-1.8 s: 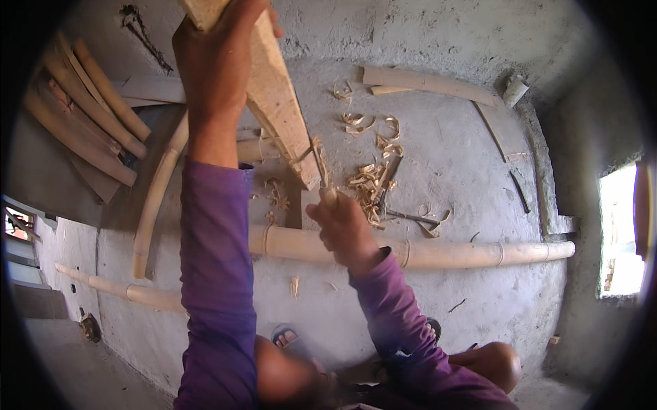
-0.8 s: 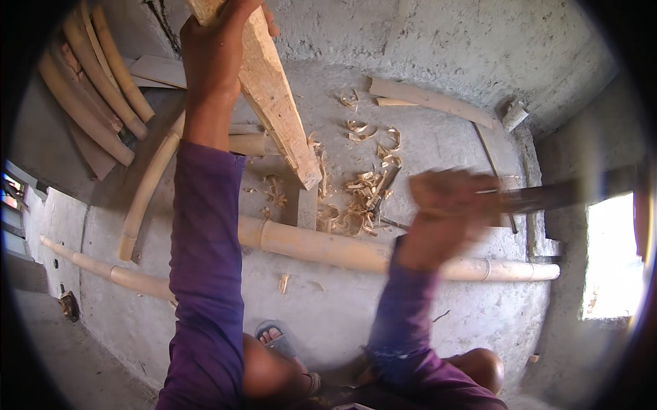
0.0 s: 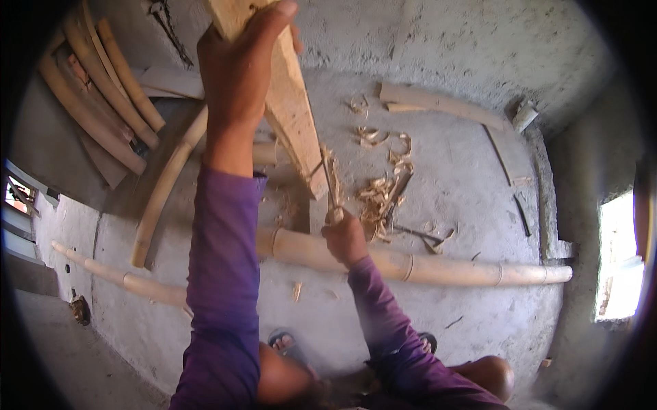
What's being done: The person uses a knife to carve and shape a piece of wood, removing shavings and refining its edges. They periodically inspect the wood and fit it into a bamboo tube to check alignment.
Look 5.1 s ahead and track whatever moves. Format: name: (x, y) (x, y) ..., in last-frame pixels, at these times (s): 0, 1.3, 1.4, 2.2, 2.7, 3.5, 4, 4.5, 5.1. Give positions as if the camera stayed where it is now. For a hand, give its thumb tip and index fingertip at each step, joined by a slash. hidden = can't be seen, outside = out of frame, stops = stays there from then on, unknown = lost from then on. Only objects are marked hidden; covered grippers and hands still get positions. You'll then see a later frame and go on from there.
tapered wooden plank: (287, 97) (258, 103) (258, 104) (252, 111) (273, 103) (276, 96) (270, 100) (283, 97) (267, 95)
long knife with wooden handle: (328, 179) (325, 185) (317, 171) (356, 205) (333, 164) (329, 153) (339, 138) (336, 155) (339, 135)
left hand: (282, 7)/(281, 17) (236, 31)/(240, 28) (234, 32)/(238, 28) (223, 33)/(229, 30) (245, 15)/(226, 13) (255, 6)/(244, 18) (250, 9)/(239, 20) (270, 8)/(256, 15) (240, 6)/(234, 17)
right hand: (329, 222)/(330, 214) (329, 227)/(332, 217) (329, 228)/(334, 217) (347, 228)/(356, 228) (340, 235)/(353, 228) (344, 220)/(346, 225) (344, 216)/(348, 219) (350, 210)/(347, 220) (347, 211)/(350, 217)

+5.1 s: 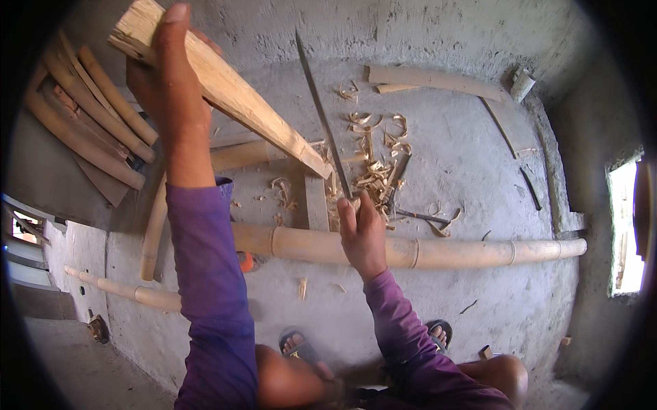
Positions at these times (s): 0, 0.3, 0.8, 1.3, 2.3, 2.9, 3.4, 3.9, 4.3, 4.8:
tapered wooden plank: (228, 92) (247, 87) (237, 83) (238, 76) (247, 72) (242, 79) (218, 106) (222, 96) (221, 89) (223, 87)
long knife with wooden handle: (324, 123) (326, 155) (321, 150) (326, 153) (321, 151) (327, 159) (348, 157) (299, 105) (299, 128) (295, 94)
left hand: (182, 12)/(183, 23) outside outside/(177, 5) outside outside outside/(182, 5) (134, 36)/(127, 53) (169, 18)/(173, 24) (173, 13)/(181, 22) (180, 9)/(185, 19)
right hand: (342, 201)/(347, 206) (343, 190)/(349, 209) (344, 178)/(353, 188) (346, 181)/(350, 193) (340, 184)/(351, 187) (347, 184)/(356, 192) (360, 185)/(368, 189) (323, 195)/(337, 183) (322, 193)/(333, 191) (323, 194)/(332, 183)

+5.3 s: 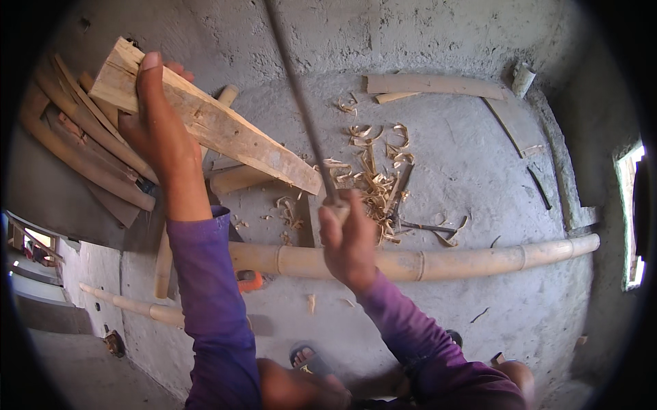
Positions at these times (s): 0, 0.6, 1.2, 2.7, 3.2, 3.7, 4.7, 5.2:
long knife with wooden handle: (303, 111) (286, 148) (280, 107) (305, 172) (302, 107) (294, 110) (299, 154) (303, 156)
left hand: (156, 56)/(161, 62) (152, 57)/(159, 66) (151, 60)/(155, 67) (160, 53)/(164, 62) (171, 45)/(176, 54) (165, 47)/(166, 56) (165, 43)/(168, 53) (161, 42)/(163, 52)

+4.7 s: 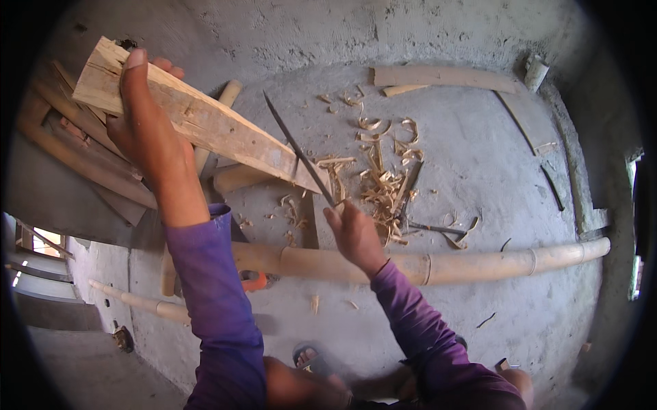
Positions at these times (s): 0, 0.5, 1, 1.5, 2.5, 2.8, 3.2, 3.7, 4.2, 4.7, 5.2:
long knife with wooden handle: (300, 154) (304, 156) (324, 164) (290, 119) (304, 118) (304, 156) (306, 154) (305, 158) (308, 160) (329, 171) (317, 136)
right hand: (326, 212)/(340, 213) (329, 210)/(336, 220) (341, 206)/(350, 211) (328, 202)/(341, 202) (335, 189)/(346, 194) (329, 197)/(344, 199) (330, 194)/(338, 205) (330, 201)/(340, 205) (332, 195)/(342, 191) stops

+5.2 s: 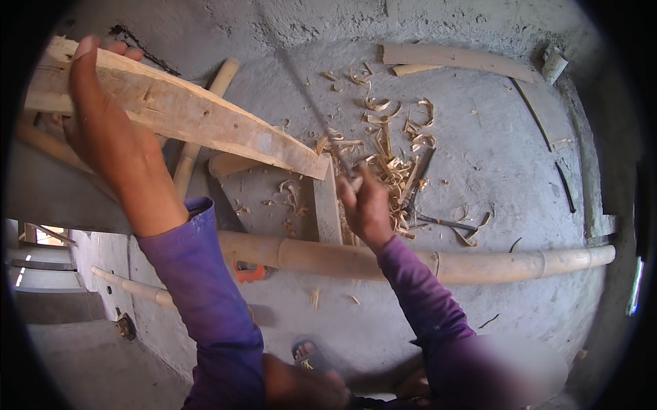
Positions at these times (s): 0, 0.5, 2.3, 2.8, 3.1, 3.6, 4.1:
tapered wooden plank: (180, 111) (177, 103) (178, 122) (192, 96) stops
long knife with wooden handle: (318, 118) (306, 99) (295, 107) (315, 144) (308, 89) (315, 146) (314, 142)
left hand: (95, 41)/(101, 47) (105, 28)/(108, 38) (62, 83)/(90, 79) (97, 23)/(103, 44) (92, 33)/(102, 43) (89, 34)/(111, 49) (85, 49)/(98, 53)
right hand: (338, 186)/(349, 183) (342, 181)/(354, 190) (337, 210)/(349, 197) (337, 197)/(352, 190) (340, 191)/(353, 181) (350, 190)/(360, 183) (345, 196)/(354, 183)

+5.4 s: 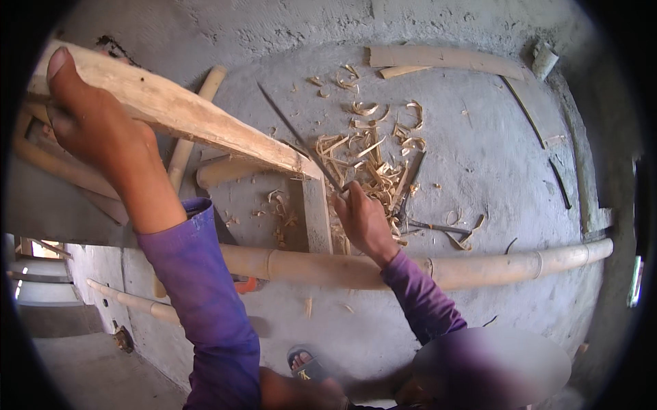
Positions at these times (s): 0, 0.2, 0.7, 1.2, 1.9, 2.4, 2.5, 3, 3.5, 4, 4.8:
tapered wooden plank: (180, 111) (185, 109) (179, 101) (186, 108) (186, 98) (183, 92) (184, 90) (182, 92) (183, 92) (175, 95) (167, 122)
long knife with wooden handle: (303, 143) (306, 153) (312, 154) (306, 139) (315, 136) (320, 124) (306, 98) (292, 142) (298, 142) (313, 160) (316, 160)
left hand: (66, 61)/(82, 59) (72, 47)/(92, 46) (75, 41)/(98, 42) (75, 41)/(94, 47) (86, 26)/(96, 40) outside/(110, 13) outside/(115, 14) (122, 11)/(116, 25) (125, 7)/(123, 23) (116, 16)/(113, 30) (78, 67)/(84, 79)
right hand: (335, 198)/(347, 194) (333, 199)/(344, 196) (335, 196)/(346, 193) (337, 197)/(349, 197) (342, 196)/(351, 195) (343, 180)/(354, 177) (336, 186)/(350, 181) (311, 193)/(324, 190) (322, 188)/(325, 191) (323, 196)/(336, 191) (337, 197)/(345, 192)

